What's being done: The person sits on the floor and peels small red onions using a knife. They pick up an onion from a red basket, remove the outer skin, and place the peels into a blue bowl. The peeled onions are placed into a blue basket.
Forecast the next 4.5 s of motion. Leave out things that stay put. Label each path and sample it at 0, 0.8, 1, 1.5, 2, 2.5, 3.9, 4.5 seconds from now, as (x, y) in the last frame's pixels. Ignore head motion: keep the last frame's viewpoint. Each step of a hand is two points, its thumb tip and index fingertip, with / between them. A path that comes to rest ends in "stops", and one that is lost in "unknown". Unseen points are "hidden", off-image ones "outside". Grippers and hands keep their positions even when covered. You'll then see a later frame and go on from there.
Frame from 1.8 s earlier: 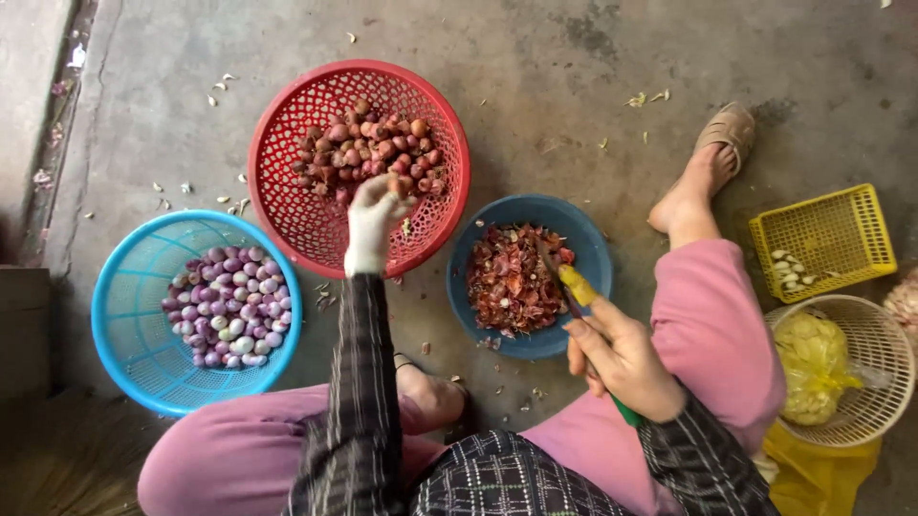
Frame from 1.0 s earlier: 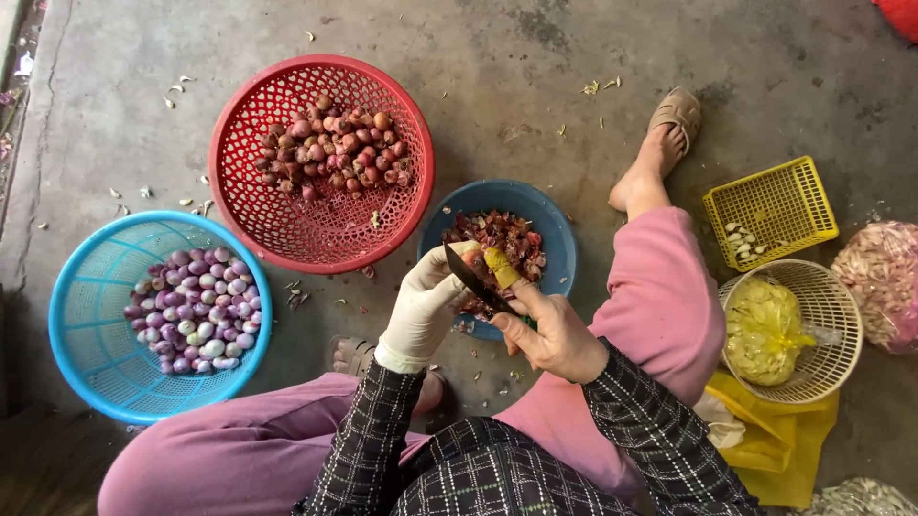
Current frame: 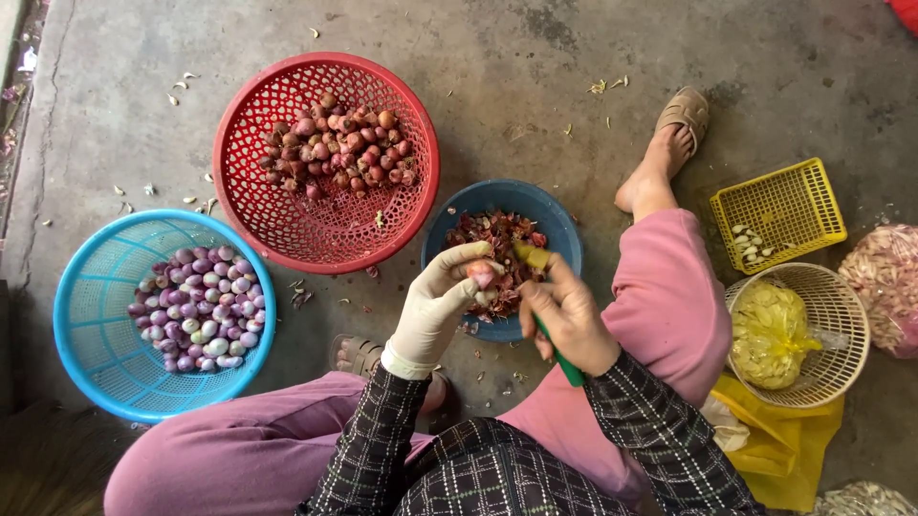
green-handled knife: (541, 312) (517, 306) (518, 303) (531, 305) (514, 310) (517, 310) (529, 331) (514, 319)
left hand: (479, 279)/(480, 246) (484, 284)/(468, 259) (486, 287)/(471, 261) (476, 281)/(474, 256) (483, 278)/(477, 251) (484, 286)/(475, 272) (479, 290)/(486, 269) (476, 290)/(475, 271)
right hand: (531, 284)/(520, 251) (514, 310)/(502, 271) (514, 309)/(500, 274) (527, 299)/(513, 263) (505, 310)/(497, 268) (506, 312)/(504, 273) (524, 306)/(510, 261) (518, 319)/(499, 276)

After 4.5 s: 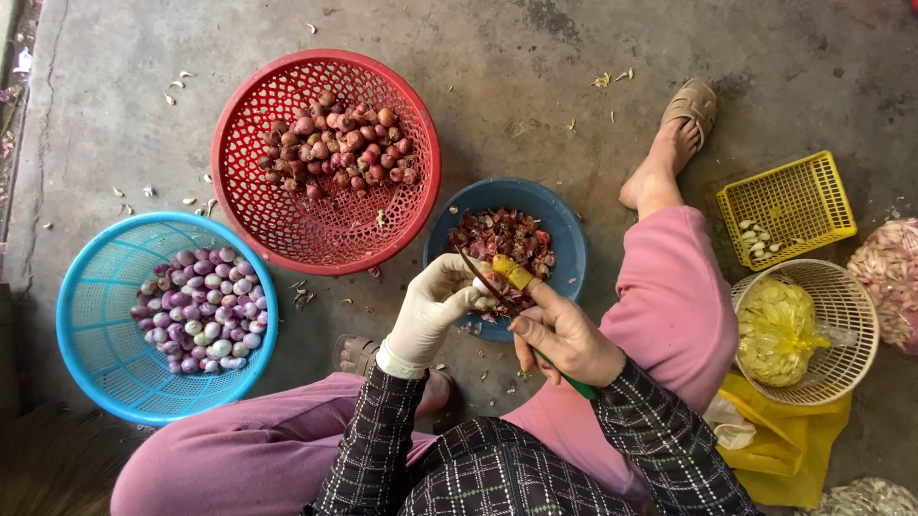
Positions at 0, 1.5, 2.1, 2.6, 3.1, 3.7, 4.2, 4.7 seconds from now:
green-handled knife: (516, 320) (520, 318) (524, 312) (518, 305) (519, 308) (515, 311) (517, 314) (553, 302)
left hand: (478, 290)/(478, 270) (478, 277)/(477, 256) (479, 278)/(482, 258) (482, 281)/(478, 263) (484, 283)/(475, 264) (497, 286)/(485, 261) (492, 294)/(480, 271) (478, 271)/(471, 238)
right hand: (520, 319)/(502, 275) (518, 315)/(503, 281) (525, 312)/(504, 282) (517, 312)/(505, 280) (509, 316)/(500, 281) (517, 318)/(504, 300) (512, 321)/(501, 293) (552, 286)/(536, 249)

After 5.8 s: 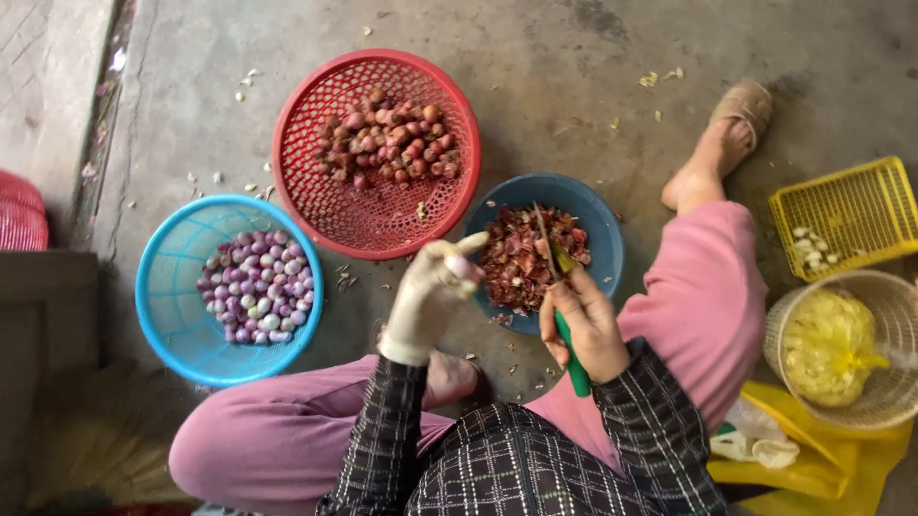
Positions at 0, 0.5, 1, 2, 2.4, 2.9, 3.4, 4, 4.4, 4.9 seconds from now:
green-handled knife: (558, 294) (549, 298) (542, 319) (531, 319) (526, 309) (516, 337) (513, 328) (536, 327) (515, 340) (512, 338)
small red onion: hidden hidden (362, 170) (485, 285) (465, 283) (478, 292) (482, 299) (481, 292) (480, 291) (484, 297)
left hand: (451, 265)/(453, 253) (263, 233)/(234, 240) (367, 178)/(366, 170) (489, 292)/(482, 268) (472, 290)/(466, 260) (484, 300)/(476, 277) (495, 311)/(479, 287) (479, 299)/(479, 269) (482, 303)/(477, 277) (492, 309)/(484, 284)
right hand: (557, 283)/(541, 245) (544, 295)/(535, 252) (535, 299)/(529, 255) (520, 311)/(515, 290) (531, 298)/(529, 256) (509, 327)/(498, 302) (507, 323)/(507, 299) (537, 304)/(530, 272) (518, 326)/(499, 291) (514, 328)/(498, 290)

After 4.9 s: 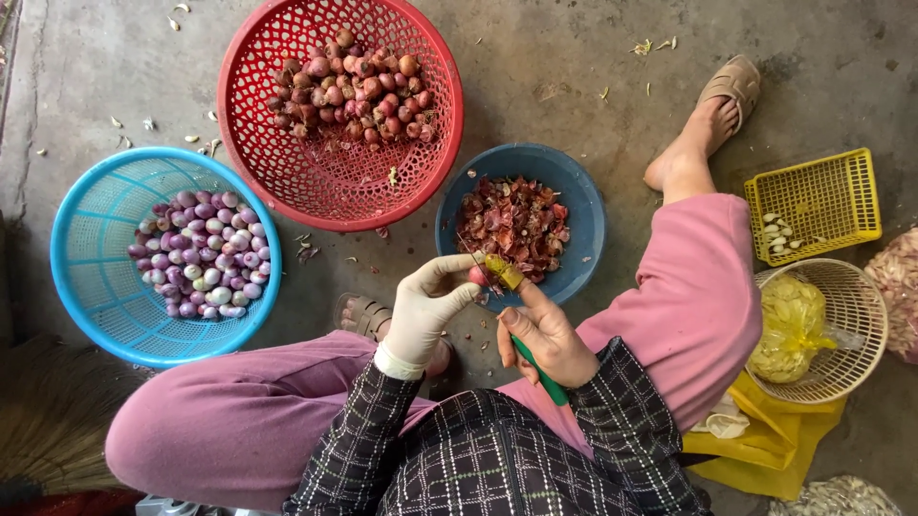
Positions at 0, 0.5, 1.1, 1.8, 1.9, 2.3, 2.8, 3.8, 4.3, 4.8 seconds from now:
green-handled knife: (508, 320) (509, 322) (518, 324) (522, 321) (515, 327) (521, 321) (547, 297) (509, 322) (537, 323) (528, 330)
small red onion: (478, 275) (480, 279) (477, 274) (478, 276) (474, 272) (476, 276) (487, 288) (472, 283) (257, 221) hidden
left hand: (487, 289)/(476, 259) (491, 290)/(481, 262) (480, 285)/(469, 260) (478, 286)/(480, 255) (484, 287)/(477, 251) (474, 285)/(475, 249) (478, 294)/(481, 261) (477, 294)/(466, 257) (287, 218)/(275, 211) (347, 152)/(345, 139)
right hand: (510, 310)/(493, 267) (509, 307)/(497, 264) (514, 306)/(498, 275) (521, 300)/(507, 268) (514, 309)/(499, 265) (519, 303)/(504, 270) (552, 285)/(545, 240) (507, 314)/(492, 283) (532, 296)/(515, 273) (520, 313)/(517, 271)

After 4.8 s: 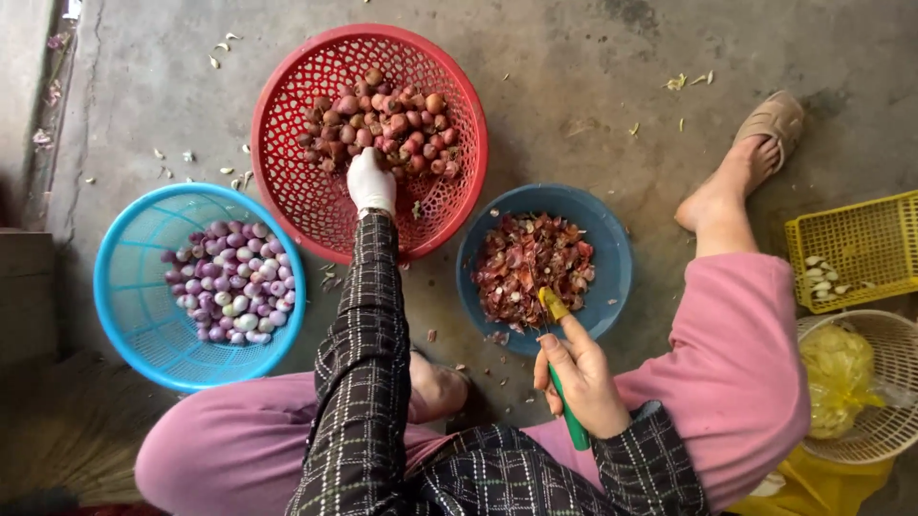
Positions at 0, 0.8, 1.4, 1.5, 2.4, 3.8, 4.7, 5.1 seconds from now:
green-handled knife: (554, 358) (535, 347) (527, 344) (527, 344) (548, 346) stops
small red onion: (382, 155) (439, 229) (494, 300) (495, 302) (502, 312) (511, 317) stops
left hand: (381, 171)/(380, 160) (440, 239)/(430, 214) (508, 319)/(494, 289) (511, 320)/(493, 293) (507, 321)/(502, 284) (513, 334)/(501, 275) (518, 334)/(484, 252) (513, 335)/(502, 264)
right hand: (546, 341)/(544, 297) (527, 330)/(527, 292) (515, 347)/(517, 303) (515, 346)/(517, 304) (544, 322)/(533, 294) (544, 346)/(524, 307) (539, 349)/(521, 307) (546, 348)/(527, 311)

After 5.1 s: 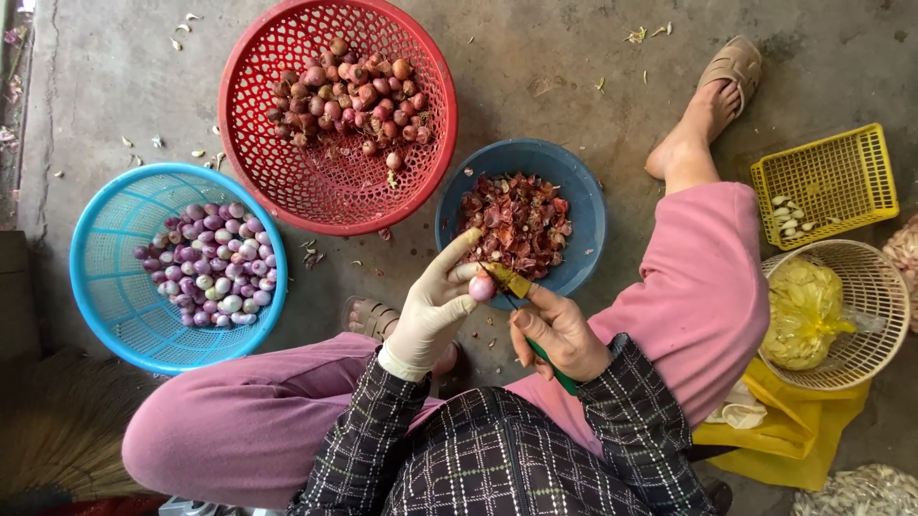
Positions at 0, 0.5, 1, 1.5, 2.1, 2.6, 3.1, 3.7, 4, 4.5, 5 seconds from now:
green-handled knife: (519, 318) (525, 314) (518, 319) (522, 315) (504, 326) (502, 325) (508, 322) (537, 298) (523, 313) (511, 326) (508, 325)
small red onion: (482, 287) (483, 281) (482, 285) (485, 289) (476, 282) (472, 280) (473, 281) (451, 260) (466, 265) (480, 273) (475, 272)
left hand: (482, 301)/(469, 233) (486, 296)/(477, 266) (481, 295)/(475, 264) (480, 298)/(476, 270) (493, 305)/(463, 230) (489, 304)/(443, 221) (487, 301)/(437, 219) (448, 270)/(423, 215) (457, 271)/(456, 246) (484, 288)/(467, 257) (476, 287)/(466, 260)
right hand: (521, 315)/(500, 280) (525, 299)/(503, 265) (520, 313)/(497, 274) (525, 310)/(504, 273) (508, 326)/(490, 277) (506, 327)/(489, 278) (508, 323)/(492, 282) (541, 293)/(522, 252) (516, 301)/(512, 268) (506, 318)/(494, 267) (506, 319)/(492, 275)

